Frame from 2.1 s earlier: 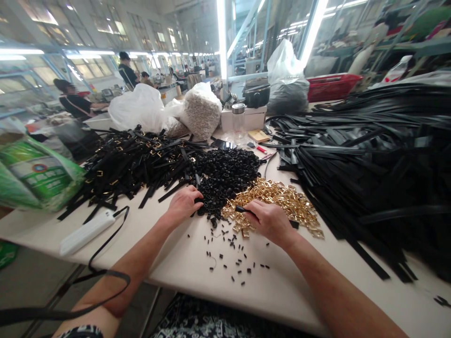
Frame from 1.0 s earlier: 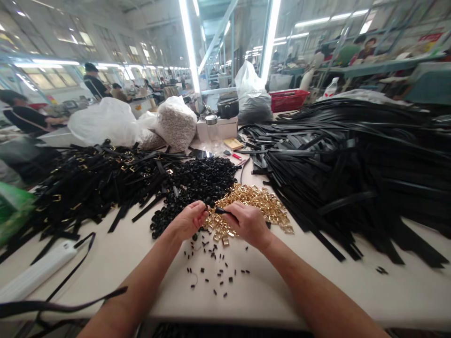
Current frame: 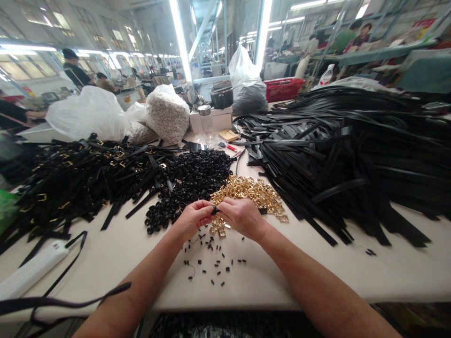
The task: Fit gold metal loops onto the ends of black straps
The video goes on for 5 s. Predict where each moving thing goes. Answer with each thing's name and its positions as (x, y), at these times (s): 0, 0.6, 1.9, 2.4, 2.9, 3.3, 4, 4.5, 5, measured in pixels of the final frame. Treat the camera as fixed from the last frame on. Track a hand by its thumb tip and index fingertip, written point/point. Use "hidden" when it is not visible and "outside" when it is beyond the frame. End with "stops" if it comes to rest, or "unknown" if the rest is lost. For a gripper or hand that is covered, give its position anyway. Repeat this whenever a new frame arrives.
short black strap: (240, 210) (240, 213) (239, 204) (240, 203) (233, 202) (232, 203) (229, 209) (226, 212) (228, 214)
gold metal buckle: hidden hidden hidden (215, 223) (205, 197) (209, 200) (206, 201) (213, 209) (212, 210)
left hand: (214, 207)/(211, 206) (218, 212)/(211, 213) (213, 234)/(215, 231) (218, 230)/(219, 224) (204, 203)/(203, 194) (206, 206)/(206, 196) (206, 200)/(205, 199) (213, 206)/(212, 202) (214, 208)/(209, 207)
right hand: (217, 210)/(222, 212) (215, 216)/(223, 215) (225, 203)/(229, 206) (225, 203)/(230, 205) (227, 201)/(231, 209) (225, 203)/(229, 209) (218, 209)/(215, 213) (217, 214)/(219, 220) (214, 212)/(223, 221)

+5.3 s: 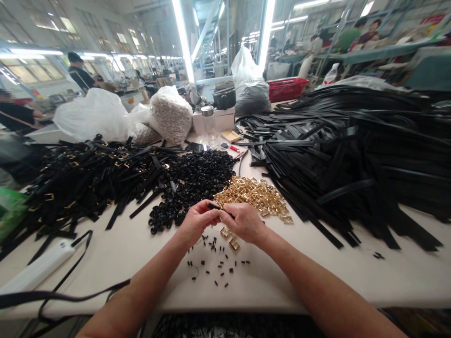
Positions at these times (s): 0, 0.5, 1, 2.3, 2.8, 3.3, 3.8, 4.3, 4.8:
short black strap: (231, 214) (220, 208) (227, 210) (227, 212) (222, 188) (223, 185) (219, 182) (218, 183) (215, 186)
gold metal buckle: (218, 211) (213, 209) (218, 208) (217, 215) (214, 202) (219, 207) (225, 196) (224, 201) (222, 206)
small black keeper loop: hidden hidden hidden hidden hidden hidden hidden (192, 219) (200, 206)
left hand: (219, 211)/(217, 209) (211, 204)/(208, 202) (218, 208)/(215, 208) (219, 219)/(216, 218) (212, 207)/(214, 204) (223, 214)/(223, 215) (203, 214)/(203, 215) (188, 225)/(190, 228) (199, 212)/(200, 206)
right hand: (219, 212)/(228, 222) (222, 211)/(227, 219) (221, 211)/(228, 219) (227, 205)/(227, 208) (222, 209)/(223, 205) (218, 208)/(213, 208) (225, 201)/(226, 210) (225, 204)/(230, 213) (222, 207)/(228, 216)

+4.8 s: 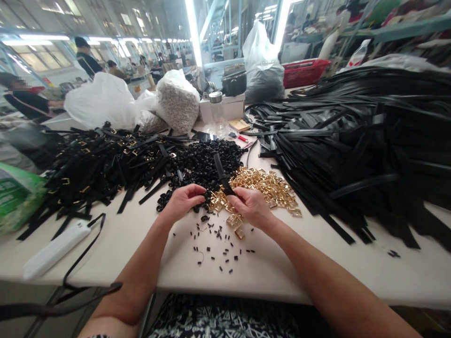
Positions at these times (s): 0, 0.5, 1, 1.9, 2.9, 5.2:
short black strap: (222, 176) (215, 180) (218, 182) (216, 185) (218, 184) hidden
small black keeper loop: (206, 195) (220, 196) (220, 194) (224, 200) (226, 200) hidden
left hand: (206, 200)/(207, 195) (221, 201)/(219, 198) (217, 196)/(219, 193) (223, 205)/(222, 200) (225, 204)/(223, 200) (91, 141)/(91, 140)
right hand: (229, 197)/(235, 206) (224, 202)/(227, 209) (224, 203)/(227, 211) (227, 204)/(231, 211) (226, 204)/(223, 210) (234, 197)/(228, 191)

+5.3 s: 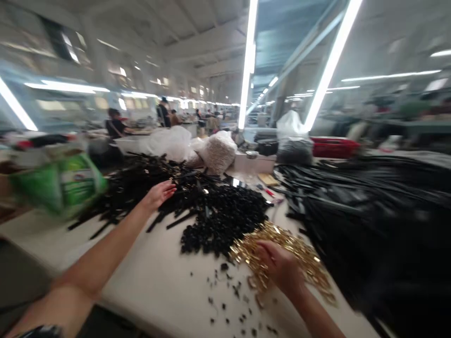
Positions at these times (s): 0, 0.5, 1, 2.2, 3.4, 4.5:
short black strap: hidden hidden (330, 261) (271, 270) (270, 265) (269, 266)
small black keeper loop: hidden hidden hidden (249, 255) (244, 254) (232, 259)
left hand: (171, 184)/(171, 182) (236, 236)/(234, 231) (239, 245)/(238, 240) (247, 255)/(248, 250) (246, 250)/(242, 257) (232, 267)/(225, 265)
right hand: (261, 250)/(256, 247) (336, 259)/(338, 263) (332, 265)/(330, 265) (255, 260)/(254, 262) (246, 260)/(248, 255) (250, 255)/(255, 262)

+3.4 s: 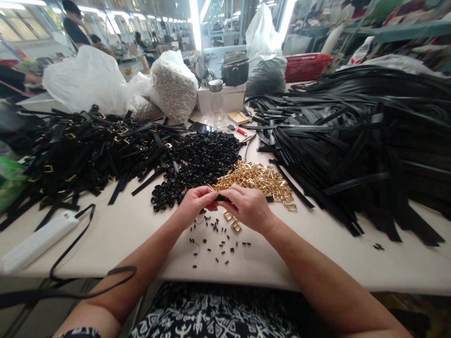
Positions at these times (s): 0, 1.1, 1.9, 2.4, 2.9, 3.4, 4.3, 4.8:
short black strap: (243, 199) (243, 200) (244, 199) (241, 203) (246, 195) (250, 192) (238, 199) (236, 201)
small black keeper loop: (218, 197) (208, 203) (216, 194) (225, 201) hidden hidden hidden hidden
left hand: (218, 193)/(216, 200) (209, 210)/(202, 210) (214, 193)/(211, 193) (223, 203)/(220, 199) (225, 202)/(219, 204) (228, 210)/(232, 208) (213, 190)/(209, 188) (212, 192)/(212, 189)
right hand: (219, 202)/(222, 197) (224, 196)/(230, 200) (223, 198)/(230, 202) (215, 210)/(215, 190) (231, 192)/(236, 196) (235, 186)/(239, 190) (230, 198)/(230, 203) (226, 202)/(223, 205)

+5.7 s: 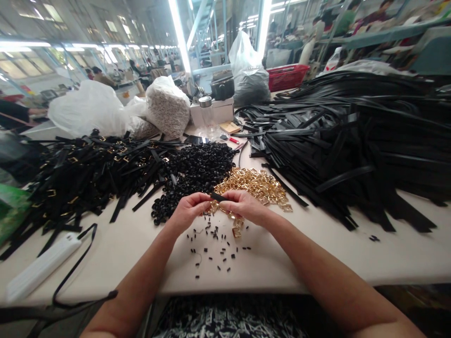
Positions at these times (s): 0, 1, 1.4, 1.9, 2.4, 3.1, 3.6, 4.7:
short black strap: (230, 201) (225, 201) (227, 207) (225, 213) (226, 210) (223, 209) (224, 211) (227, 213)
gold metal buckle: (213, 201) (214, 202) (216, 203) (214, 205) (216, 204) (214, 206) (216, 208) (217, 211)
left hand: (212, 204)/(212, 202) (214, 201)/(213, 198) (212, 205)/(214, 201) (211, 207)/(214, 203) (216, 207)/(215, 201) (213, 204)/(211, 199) (218, 211)/(212, 209) (217, 212)/(213, 211)
right hand: (219, 206)/(220, 207) (215, 202)/(219, 207) (219, 205)/(218, 210) (218, 212)/(218, 217) (219, 209)/(219, 215) (218, 210)/(221, 221) (215, 213)/(219, 222) (217, 219)/(225, 225)

